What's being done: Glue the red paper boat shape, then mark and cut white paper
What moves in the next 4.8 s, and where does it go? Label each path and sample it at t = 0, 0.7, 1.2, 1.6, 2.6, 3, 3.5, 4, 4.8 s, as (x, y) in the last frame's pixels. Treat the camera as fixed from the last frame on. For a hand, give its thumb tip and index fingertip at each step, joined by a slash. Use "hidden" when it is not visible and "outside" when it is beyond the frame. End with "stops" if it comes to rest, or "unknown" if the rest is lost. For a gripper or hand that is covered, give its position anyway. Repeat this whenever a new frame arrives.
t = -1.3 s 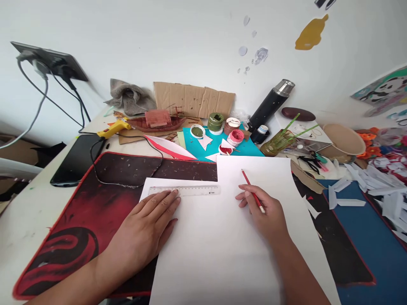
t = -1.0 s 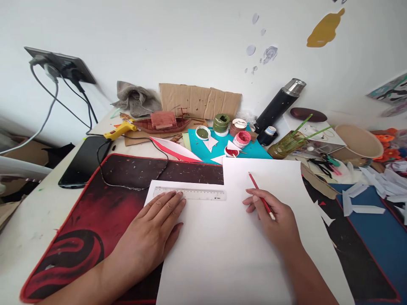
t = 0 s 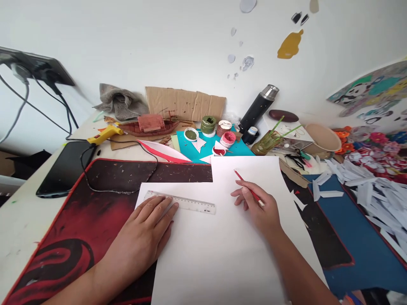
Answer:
clear plastic ruler: (181, 202) (185, 207) (185, 208) (185, 214) (176, 227) stops
red pencil: (249, 188) (225, 179) (224, 174) (223, 175) (219, 177) stops
left hand: (168, 221)/(178, 206) (169, 222)/(186, 210) (169, 218)/(187, 208) (170, 211)/(182, 199) (175, 224)/(183, 199) stops
right hand: (243, 186)/(235, 184) (228, 161)/(223, 180) (229, 159)/(217, 171) (226, 160)/(217, 173) (219, 163)/(212, 176) (217, 164)/(211, 177) stops

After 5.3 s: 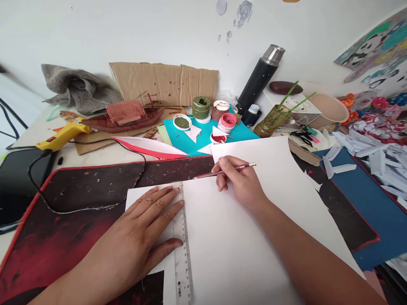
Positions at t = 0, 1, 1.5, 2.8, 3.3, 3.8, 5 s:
red pencil: (225, 171) (221, 175) (222, 182) (216, 187) stops
right hand: (219, 155)/(214, 173) (216, 159)/(211, 176) (218, 165)/(215, 184) (205, 175)/(204, 191) stops

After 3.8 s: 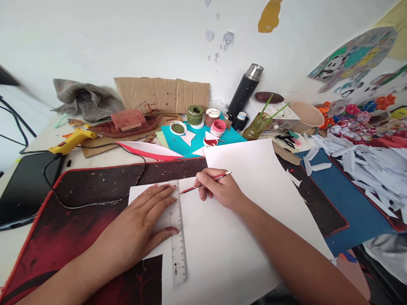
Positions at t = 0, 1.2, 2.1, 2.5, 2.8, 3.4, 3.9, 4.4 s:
clear plastic ruler: (177, 230) (177, 229) (176, 229) (170, 231) (164, 234) (152, 236) (148, 237) (148, 238)
left hand: (176, 229)/(178, 200) (177, 229)/(178, 200) (176, 230)/(178, 200) (170, 232)/(172, 200) (164, 234)/(169, 201) (153, 238)/(158, 201) (151, 240)/(157, 199) (151, 240)/(157, 198)
right hand: (195, 172)/(197, 188) (196, 172)/(197, 188) (206, 161)/(200, 178) (206, 161)/(200, 177) (205, 163)/(200, 179) (202, 163)/(199, 180) stops

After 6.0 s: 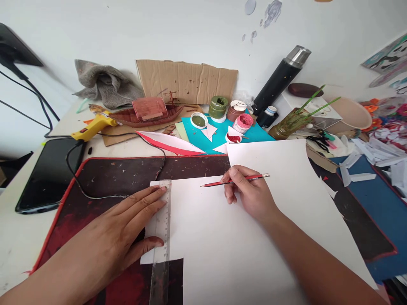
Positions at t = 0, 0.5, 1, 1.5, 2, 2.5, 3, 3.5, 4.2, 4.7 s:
red pencil: (235, 180) (235, 180) (234, 181) (224, 187) (217, 189) (207, 196) stops
right hand: (230, 167)/(223, 184) (229, 167)/(223, 184) (228, 168)/(222, 184) (217, 173)/(213, 191) (211, 176)/(204, 194) (198, 187)/(190, 201) (195, 189)/(188, 202) stops

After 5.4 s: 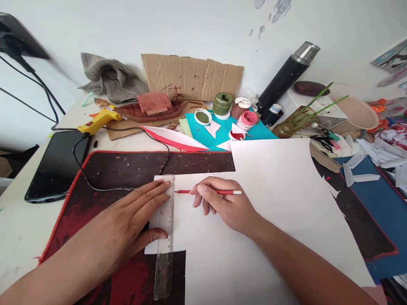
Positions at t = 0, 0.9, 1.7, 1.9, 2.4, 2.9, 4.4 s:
clear plastic ruler: (165, 232) (166, 232) (165, 232) (166, 232) (167, 232) (199, 225) (228, 218)
red pencil: (208, 192) (208, 192) (233, 174) (237, 169) (236, 170) (239, 169) (270, 165)
left hand: (168, 234)/(175, 192) (168, 235)/(177, 192) (168, 235)/(176, 191) (167, 235)/(175, 192) (170, 232)/(179, 192) (204, 223)/(202, 192) (230, 229)/(227, 193)
right hand: (198, 185)/(192, 197) (198, 186)/(192, 198) (229, 161)/(218, 174) (236, 155)/(224, 168) (236, 154)/(223, 168) (242, 152)/(226, 166) (271, 146)/(256, 168)

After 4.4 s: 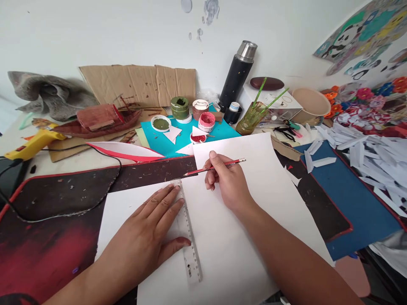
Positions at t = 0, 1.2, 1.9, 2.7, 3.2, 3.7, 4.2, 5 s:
red pencil: (215, 167) (215, 166) (215, 167) (225, 177) (227, 173) (229, 174) stops
left hand: (188, 237)/(185, 200) (187, 235)/(186, 198) (186, 233)/(187, 198) (187, 235)/(188, 199) (192, 233)/(192, 199) stops
right hand: (209, 148)/(206, 171) (208, 149)/(206, 171) (206, 150)/(205, 172) (217, 164)/(212, 181) (221, 160)/(217, 178) stops

